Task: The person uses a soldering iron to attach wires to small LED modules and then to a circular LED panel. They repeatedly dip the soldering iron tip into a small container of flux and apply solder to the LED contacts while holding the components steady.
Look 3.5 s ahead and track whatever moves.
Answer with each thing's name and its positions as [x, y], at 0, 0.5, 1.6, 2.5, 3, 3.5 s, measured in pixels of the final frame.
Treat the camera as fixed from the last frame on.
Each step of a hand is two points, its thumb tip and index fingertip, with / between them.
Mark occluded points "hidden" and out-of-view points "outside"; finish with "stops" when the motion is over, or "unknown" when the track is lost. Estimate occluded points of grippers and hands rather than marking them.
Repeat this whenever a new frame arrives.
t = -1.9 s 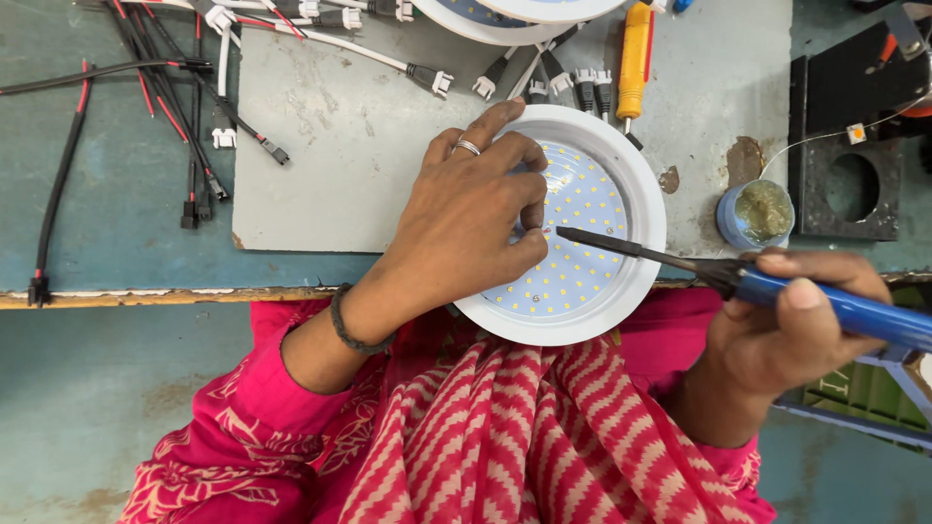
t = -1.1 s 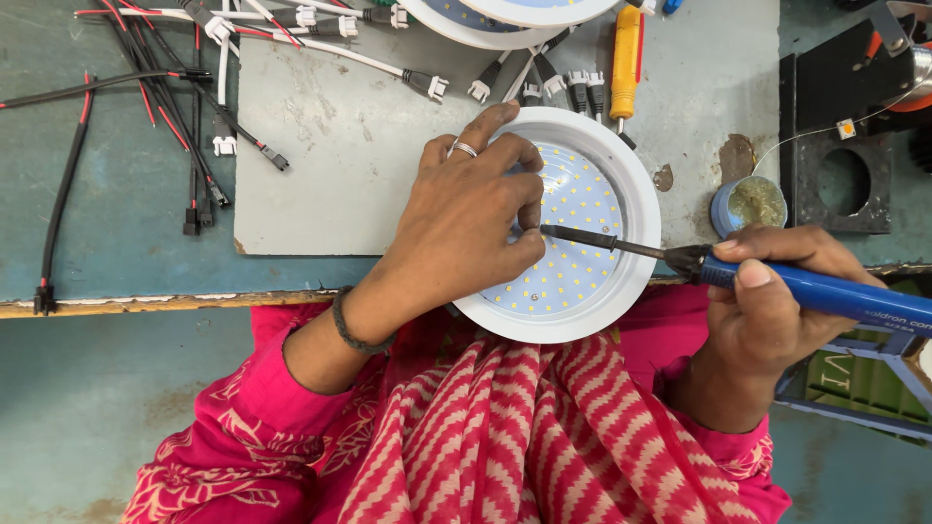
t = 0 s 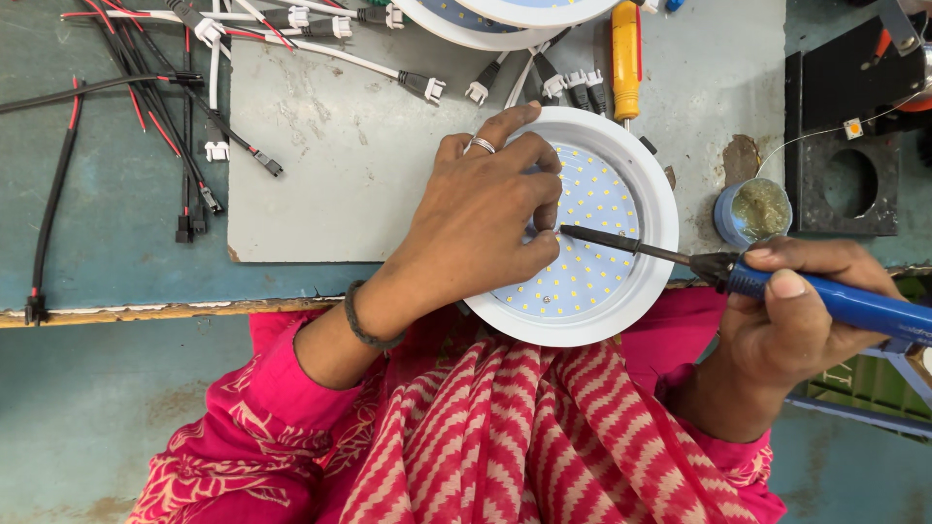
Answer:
blue soldering iron: [748, 279] [762, 282] [742, 280] [771, 289] [845, 325] [867, 378]
round white LED panel: [562, 227] [562, 226] [559, 225] [559, 226] [547, 224] [504, 210]
left hand: [540, 237]/[528, 231] [542, 237]/[531, 229] [536, 230]/[525, 227] [540, 232]/[525, 227] [520, 199]/[514, 178] [443, 146]/[453, 108]
right hand: [797, 269]/[811, 262] [811, 273]/[835, 267] [785, 276]/[800, 264] [829, 289]/[848, 280] [886, 373]/[886, 318] [899, 430]/[895, 370]

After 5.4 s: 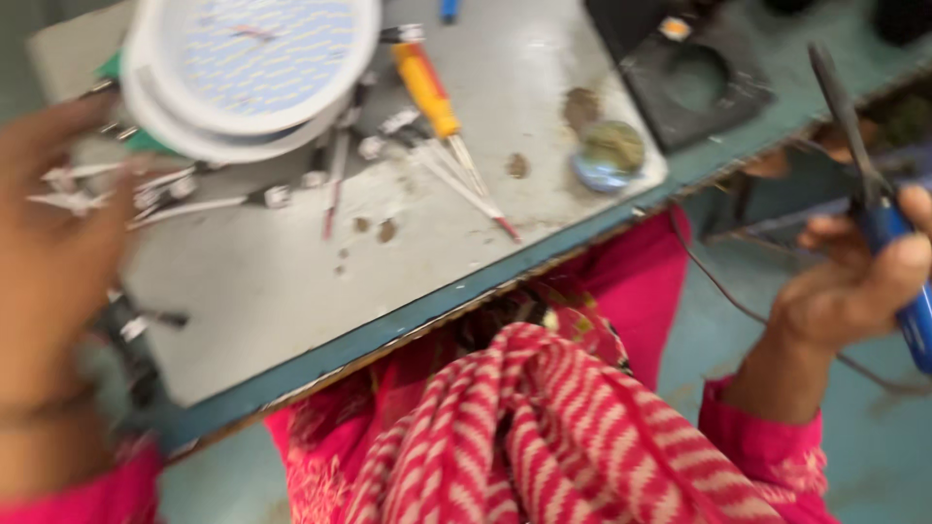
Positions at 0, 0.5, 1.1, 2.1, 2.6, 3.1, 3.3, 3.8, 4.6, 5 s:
blue soldering iron: [883, 221] [794, 216] [608, 215] [513, 229] [531, 222] [532, 222] [574, 212] [701, 127] [569, 182] [540, 187]
small blue flux container: [609, 154] [609, 154] [609, 154] [609, 154] [609, 154] [609, 154] [609, 154] [609, 154] [490, 249] [479, 248]
round white LED panel: [256, 36] [288, 30] [450, 253] [423, 215] [434, 234] [435, 232] [438, 239] [422, 265] [454, 234] [456, 233]
right hand: [917, 265]/[897, 210] [822, 257]/[804, 207] [641, 278]/[637, 203] [525, 293]/[525, 224] [538, 287]/[540, 220] [539, 286]/[541, 221] [580, 282]/[587, 209] [610, 180]/[686, 126] [497, 282]/[544, 215] [487, 283]/[520, 219]

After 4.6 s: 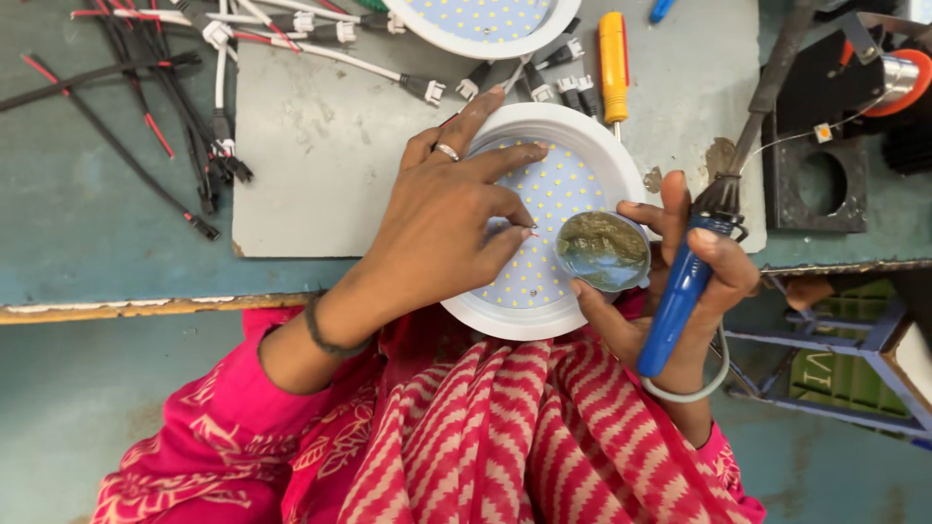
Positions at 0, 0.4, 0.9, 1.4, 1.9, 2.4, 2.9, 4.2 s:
blue soldering iron: [712, 226] [675, 218] [672, 222] [869, 242] [853, 226] [779, 291] [702, 300] [699, 301]
small blue flux container: [601, 252] [583, 246] [580, 247] [753, 215] [732, 209] stops
right hand: [572, 284]/[686, 245] [558, 280]/[653, 238] [554, 284]/[648, 242] [695, 240]/[852, 228] [736, 218]/[849, 203] [812, 325]/[818, 275] [727, 293]/[731, 282] [719, 298]/[728, 281]

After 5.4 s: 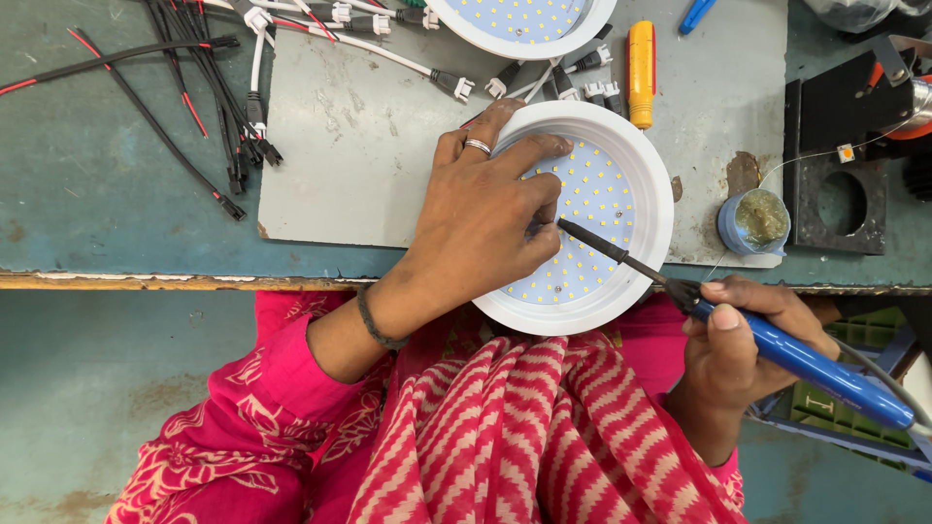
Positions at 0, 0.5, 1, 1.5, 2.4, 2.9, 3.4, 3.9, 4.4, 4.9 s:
blue soldering iron: [714, 311] [725, 313] [757, 311] [811, 336] [663, 256] [670, 265] [693, 265] [825, 265] [835, 259] [754, 242]
small blue flux container: [754, 221] [754, 221] [754, 221] [754, 221] [754, 221] [754, 221] [754, 221] [754, 221] [724, 236] [630, 253]
round white LED panel: [559, 218] [558, 219] [558, 223] [548, 230] [550, 190] [556, 188] [558, 203] [549, 222] [555, 231] [569, 230]
left hand: [542, 230]/[531, 223] [541, 229]/[530, 223] [499, 238]/[482, 160] [505, 311]/[487, 295] [530, 206]/[547, 184] [542, 187]/[537, 178] [565, 226]/[572, 214] [546, 228]/[535, 221] [549, 236]/[538, 231] [564, 235]/[564, 223]
right hand: [733, 308]/[756, 297] [747, 308]/[792, 303] [799, 321]/[813, 302] [841, 368]/[837, 328] [603, 270]/[654, 255] [586, 293]/[658, 269] [605, 295]/[687, 271] [688, 269]/[805, 259] [686, 254]/[832, 245] [606, 292]/[735, 251]

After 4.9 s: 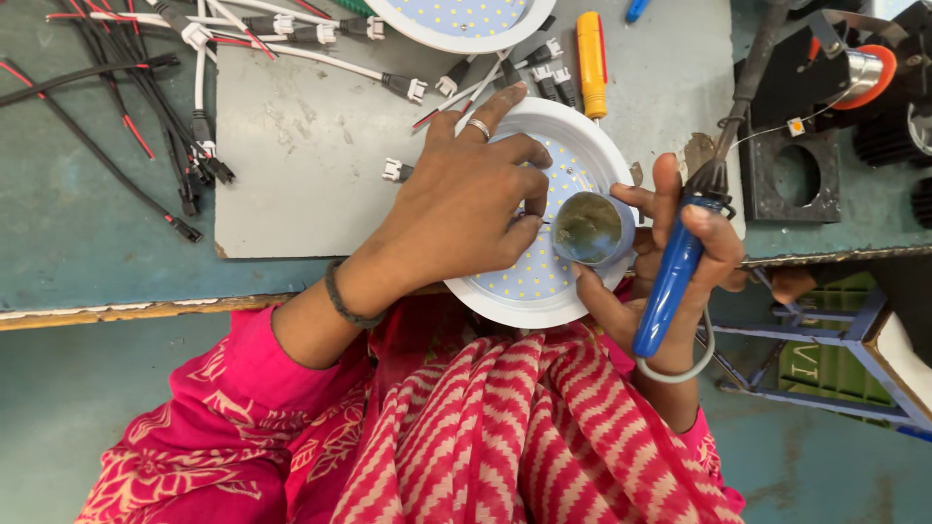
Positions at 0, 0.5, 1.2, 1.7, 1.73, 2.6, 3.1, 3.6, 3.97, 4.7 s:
blue soldering iron: [702, 208] [696, 211] [838, 202] [817, 217] [820, 219] [700, 290] [700, 285] [717, 295] [701, 288] [709, 295]
small blue flux container: [591, 230] [585, 231] [711, 199] [705, 205] stops
left hand: [528, 219]/[528, 208] [526, 216]/[530, 201] [522, 212]/[515, 205] [518, 212]/[512, 203] [518, 212]/[514, 202] stops
right hand: [574, 270]/[684, 218] [566, 271]/[675, 225] [675, 227]/[821, 217] [685, 225]/[809, 213] [694, 226]/[814, 216] [726, 282]/[726, 271] [723, 271]/[731, 264] [736, 286]/[755, 278] [722, 280]/[743, 270] [720, 284]/[746, 284]

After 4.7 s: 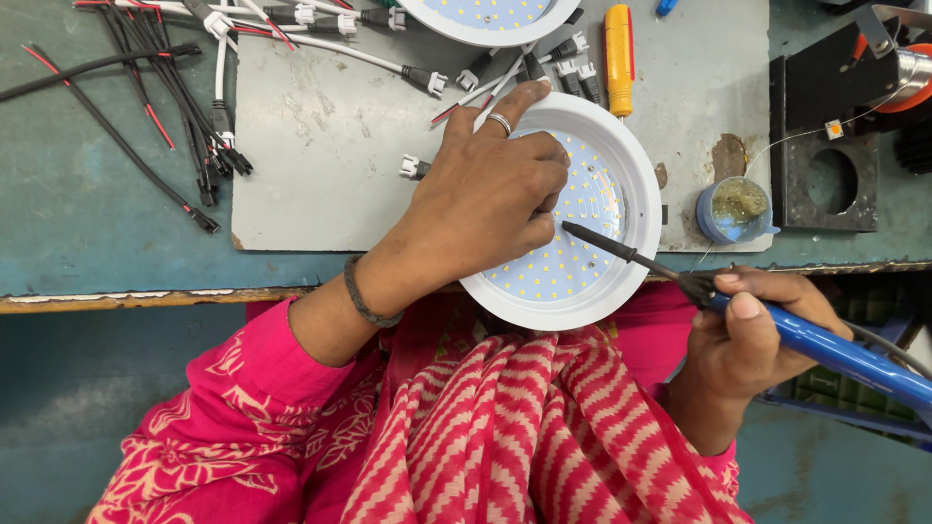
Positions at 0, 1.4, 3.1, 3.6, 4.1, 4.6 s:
blue soldering iron: [731, 304] [745, 305] [730, 185] [786, 237] [777, 303] [631, 253]
round white LED panel: [489, 12] [489, 12] [489, 12] [489, 12] [464, 48] [503, 223]
right hand: [744, 294]/[770, 295] [759, 288]/[763, 295] [801, 306]/[763, 296] [815, 341]/[765, 326] [767, 330]/[745, 291] [569, 283]/[631, 251]

